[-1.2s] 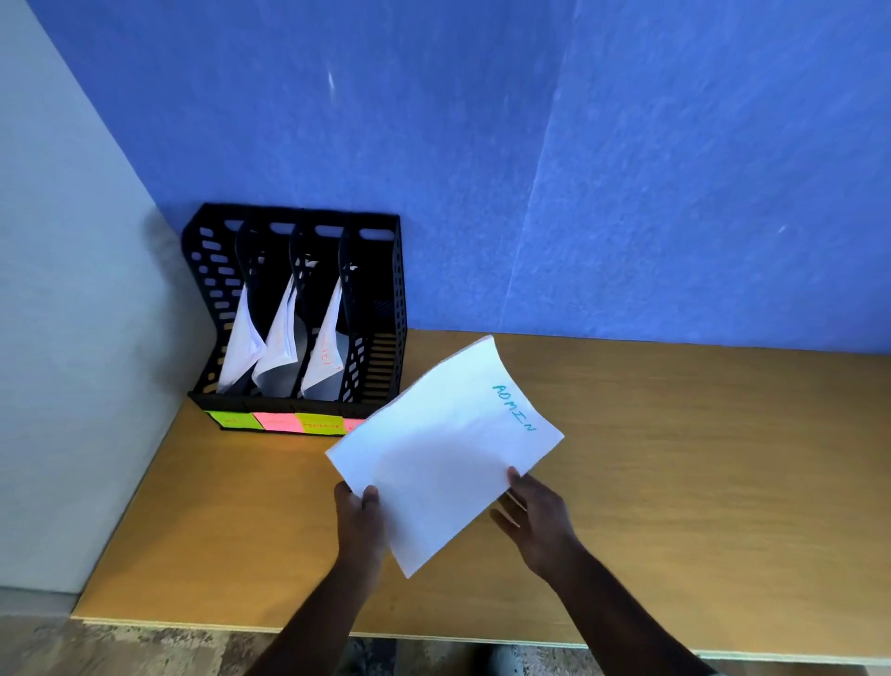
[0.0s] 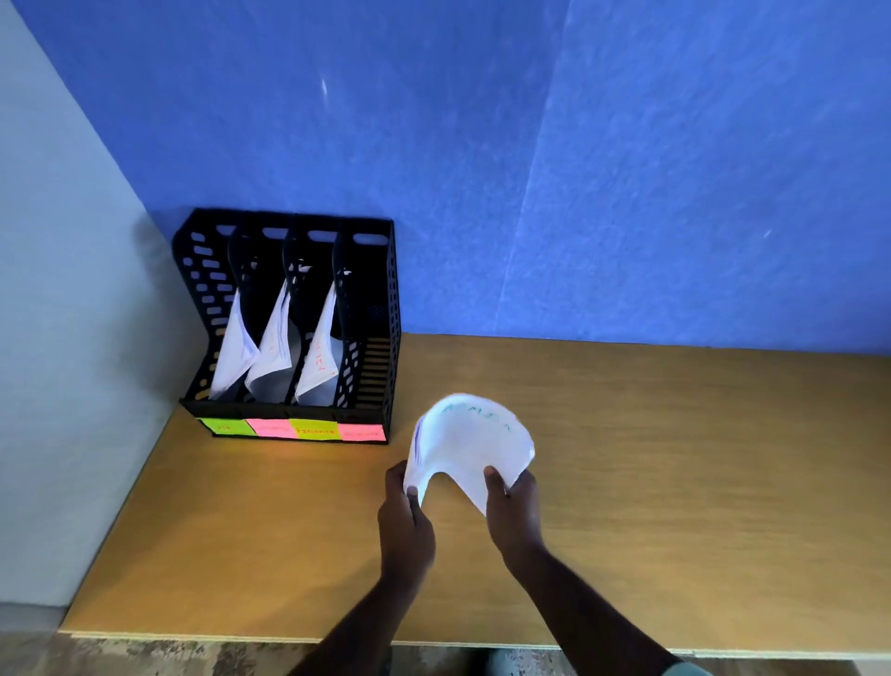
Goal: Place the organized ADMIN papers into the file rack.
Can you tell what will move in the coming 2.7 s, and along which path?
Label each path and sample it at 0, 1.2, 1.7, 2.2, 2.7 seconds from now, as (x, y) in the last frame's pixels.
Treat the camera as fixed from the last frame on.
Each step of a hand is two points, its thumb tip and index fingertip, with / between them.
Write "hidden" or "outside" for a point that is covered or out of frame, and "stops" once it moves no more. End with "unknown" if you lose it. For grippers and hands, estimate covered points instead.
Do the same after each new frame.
stack of white papers marked ADMIN: (468, 440) (383, 303) (374, 287) (364, 304) (364, 327)
left hand: (406, 486)/(410, 462) (330, 416)/(336, 347) (350, 387)/(346, 333) (348, 377)/(350, 346) (358, 373)/(350, 347)
right hand: (492, 467)/(483, 461) (382, 233)/(358, 245) (370, 261)/(358, 261) (352, 304)/(360, 307) (370, 340)/(375, 340)

